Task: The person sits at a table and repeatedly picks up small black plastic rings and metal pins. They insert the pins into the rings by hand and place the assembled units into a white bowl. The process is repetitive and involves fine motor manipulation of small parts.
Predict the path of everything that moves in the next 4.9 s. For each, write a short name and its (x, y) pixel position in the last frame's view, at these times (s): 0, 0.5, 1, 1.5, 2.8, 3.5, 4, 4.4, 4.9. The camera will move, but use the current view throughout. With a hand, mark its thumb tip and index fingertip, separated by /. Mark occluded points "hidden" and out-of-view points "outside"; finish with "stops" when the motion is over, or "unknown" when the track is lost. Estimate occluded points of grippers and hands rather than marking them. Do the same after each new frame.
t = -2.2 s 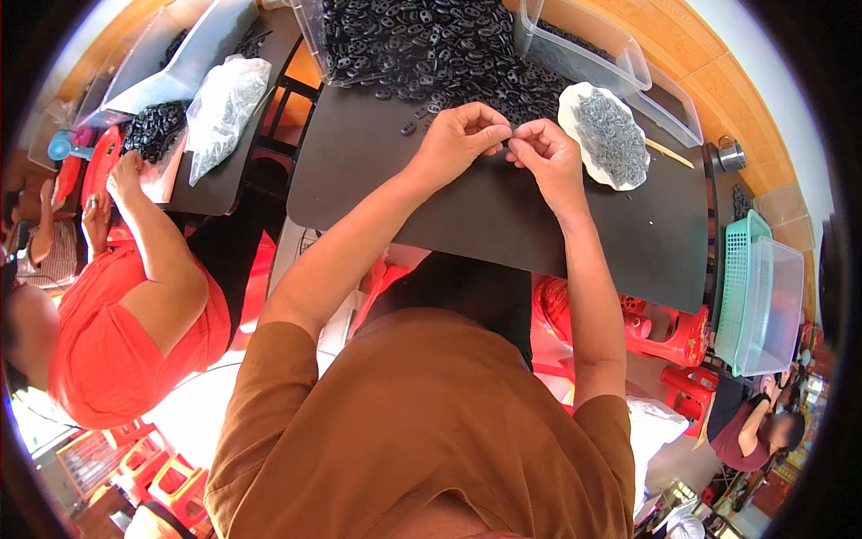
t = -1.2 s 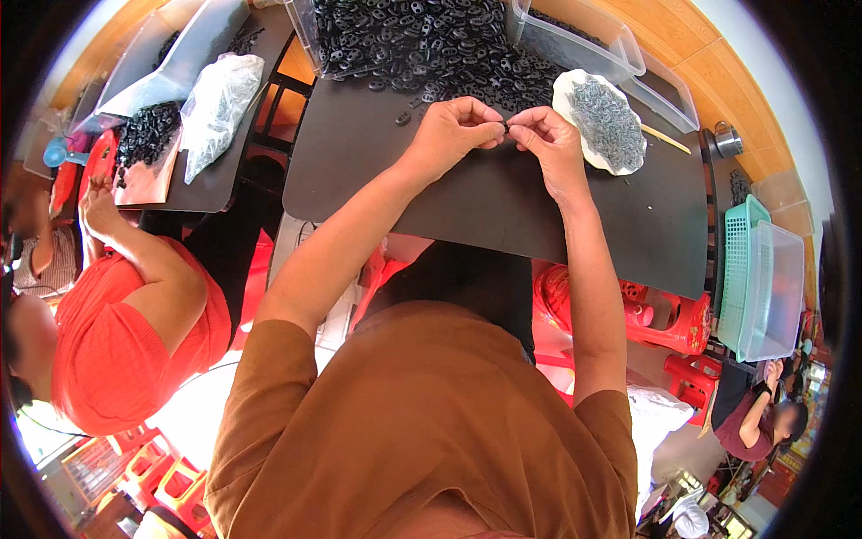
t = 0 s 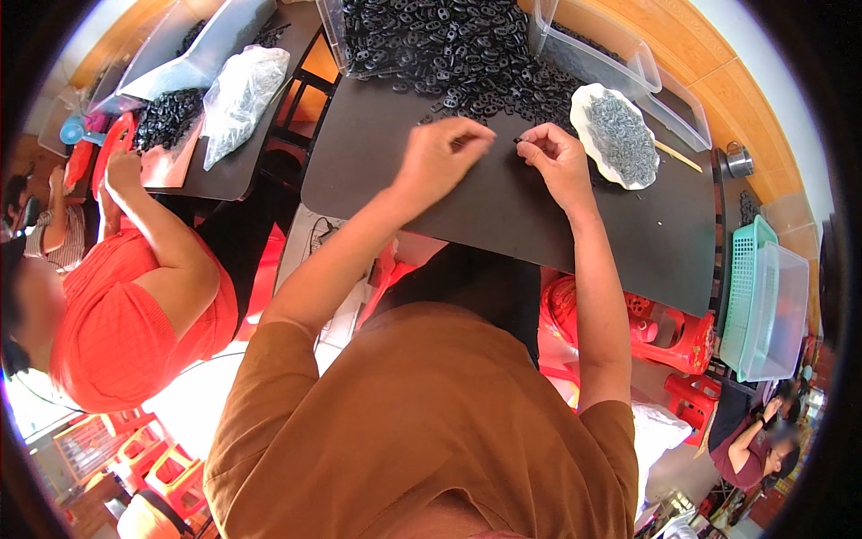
black oval plastic housing: (424, 121) (424, 121) (424, 121) (423, 124) (499, 148) (505, 154) (506, 155) (508, 161) (510, 162)
small black plastic insert: (517, 140) (507, 145) (505, 146) (504, 146) (498, 147) (504, 153) (506, 153) (507, 159) (509, 162)
left hand: (480, 141)/(483, 129) (421, 122)/(427, 112) (398, 114)/(410, 111) (422, 126)/(424, 113) (489, 149)/(493, 136) (495, 153)/(499, 144) (495, 152)/(498, 145) (499, 160)/(501, 153) (500, 160)/(502, 153)
right hand: (519, 145)/(523, 143) (512, 150)/(515, 147) (509, 152)/(512, 147) (507, 153)/(507, 145) (496, 157)/(505, 146) (507, 161)/(509, 151) (508, 160)/(509, 149) (511, 163)/(517, 159) (515, 165)/(520, 162)

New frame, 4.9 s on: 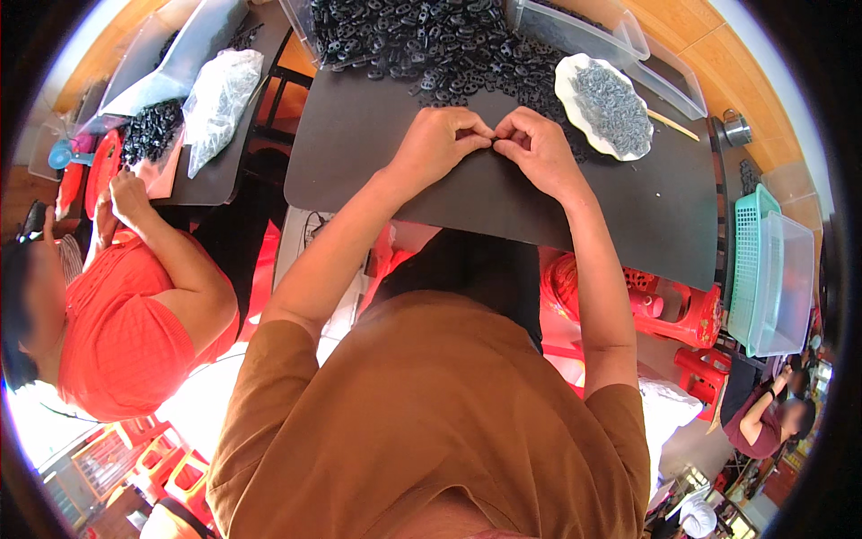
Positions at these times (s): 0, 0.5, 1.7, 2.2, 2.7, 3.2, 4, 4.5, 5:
tiny metal spring pin: hidden hidden (648, 151) (562, 114) (506, 114) (502, 116) stops
left hand: (485, 139)/(486, 132) (483, 134)/(487, 127) (425, 113)/(434, 103) (443, 99)/(449, 88) (496, 120)/(495, 112) (497, 121)/(495, 119) (493, 124)/(489, 122) (495, 124)/(494, 124) (496, 127)/(497, 128)
right hand: (501, 143)/(506, 140) (641, 33)/(644, 22) (654, 151)/(655, 146) (577, 114)/(573, 109) (511, 116)/(509, 111) (506, 119)/(505, 115) (501, 122)/(502, 123) stops

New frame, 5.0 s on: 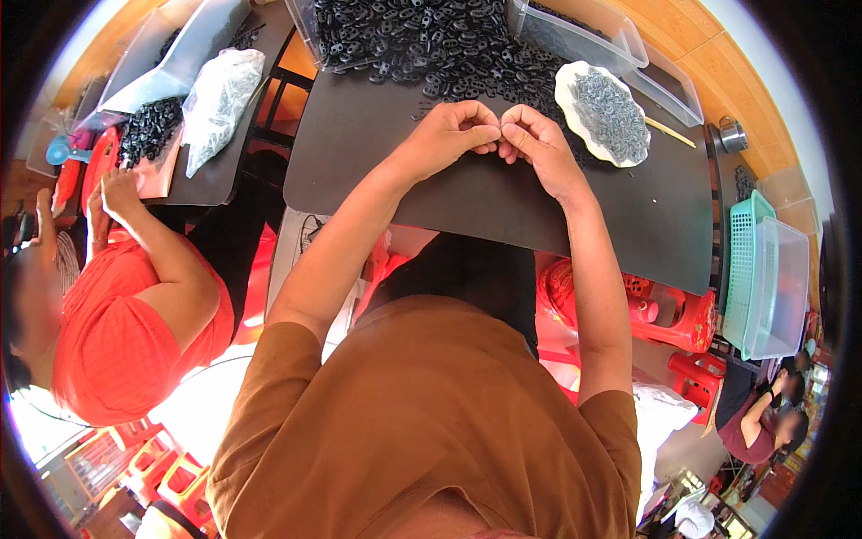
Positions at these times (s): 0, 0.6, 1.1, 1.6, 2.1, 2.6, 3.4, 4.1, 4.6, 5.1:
right hand: (505, 125)/(502, 135) (500, 126)/(497, 128) (505, 129)/(507, 123) (500, 133)/(506, 126) (502, 132)/(507, 124) (499, 132)/(503, 123) (506, 126)/(507, 124) (511, 128)/(511, 125) (516, 122)/(511, 116) (511, 127)/(509, 125)

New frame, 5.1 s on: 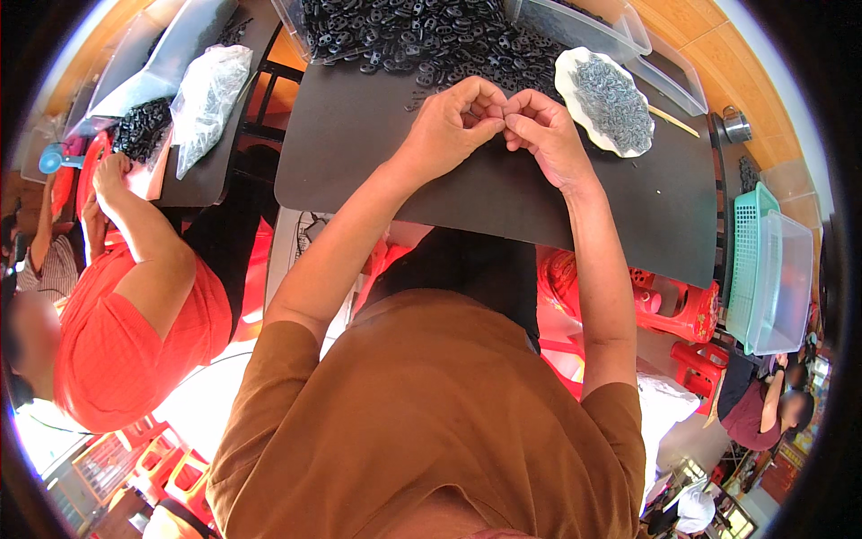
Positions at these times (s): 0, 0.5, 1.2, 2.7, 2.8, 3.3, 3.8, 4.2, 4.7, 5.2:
small black plastic insert: (486, 141) (486, 141) (486, 141) (486, 141) (486, 141) (493, 129) (501, 117) (507, 107) stops
tiny metal spring pin: (504, 119) (524, 117) (507, 96) hidden hidden hidden hidden hidden hidden hidden
tiny metal spring pin: hidden hidden hidden (634, 163) (634, 160) (650, 174) (551, 107) (511, 106) stops
left hand: (498, 120)/(499, 108) (516, 123)/(517, 112) (503, 99)/(498, 89) (478, 127)/(489, 110) (477, 134)/(486, 116) (488, 135)/(488, 127) (512, 127)/(513, 118) (505, 107)/(502, 96) (501, 101)/(502, 100) (503, 112)/(501, 109)
right hand: (509, 116)/(506, 113) (525, 110)/(529, 105) (510, 103)/(506, 103) (640, 168)/(641, 163) (639, 165)/(640, 163) (657, 168)/(657, 166) (555, 111)/(555, 105) (514, 108)/(514, 107) (522, 104)/(522, 100) (518, 111)/(520, 106)

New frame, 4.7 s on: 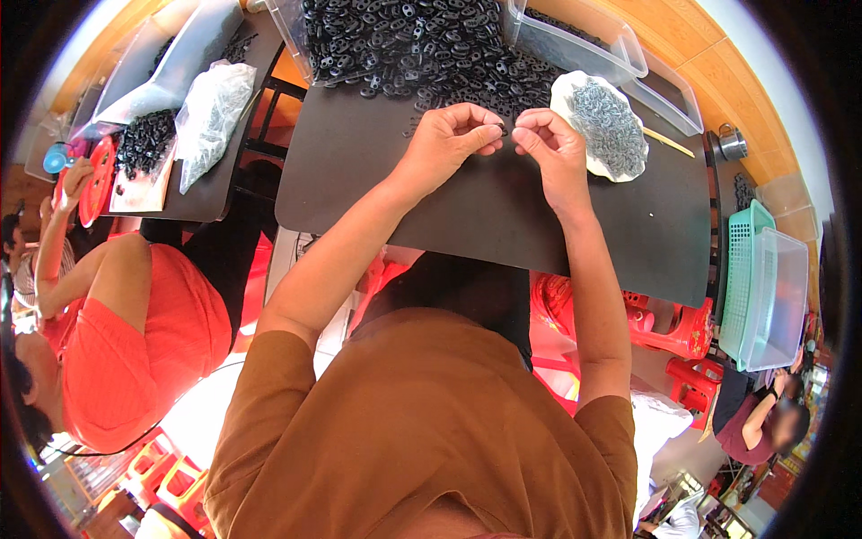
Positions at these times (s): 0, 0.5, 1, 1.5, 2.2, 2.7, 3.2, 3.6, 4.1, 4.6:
left hand: (496, 128)/(497, 126) (498, 138)/(496, 135) (497, 140)/(494, 137) (495, 146)/(494, 143) (495, 144)/(493, 141) (495, 143)/(493, 140) (499, 136)/(497, 133) (426, 105)/(426, 92) (421, 108)/(421, 96) (460, 124)/(460, 111)
right hand: (516, 130)/(517, 127) (513, 138)/(515, 132) (510, 140)/(514, 136) (510, 148)/(512, 145) (510, 146)/(510, 138) (508, 143)/(510, 143) (510, 131)/(510, 131) stops

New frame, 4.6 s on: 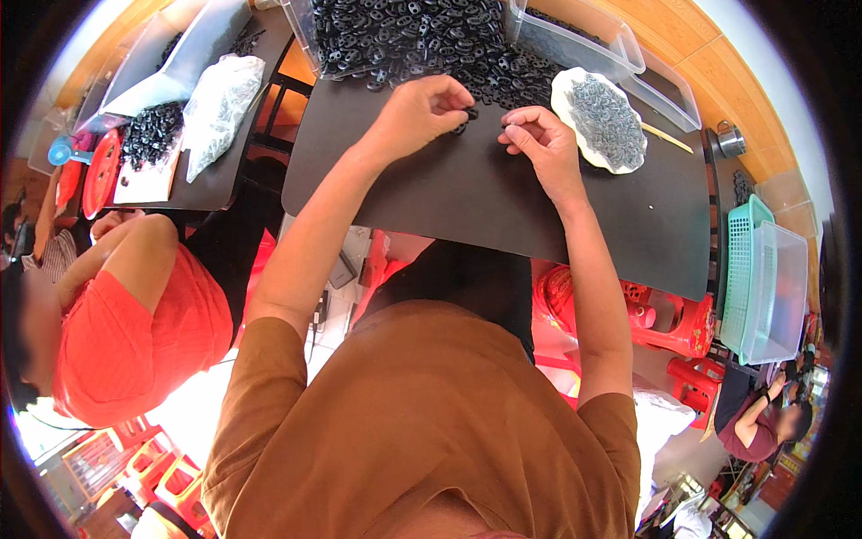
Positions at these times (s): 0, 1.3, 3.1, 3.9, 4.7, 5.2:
small black plastic insert: (505, 125) (512, 130) (503, 131) (499, 146) stops
black oval plastic housing: (470, 113) (487, 119) (497, 124) (496, 145) stops
left hand: (463, 117)/(464, 104) (478, 120)/(480, 112) (491, 128)/(496, 119) (488, 145)/(492, 137) (485, 145)/(486, 139) (487, 146)/(485, 141)
right hand: (509, 126)/(509, 124) (525, 122)/(528, 118) (505, 134)/(509, 128) (499, 154)/(507, 143) stops

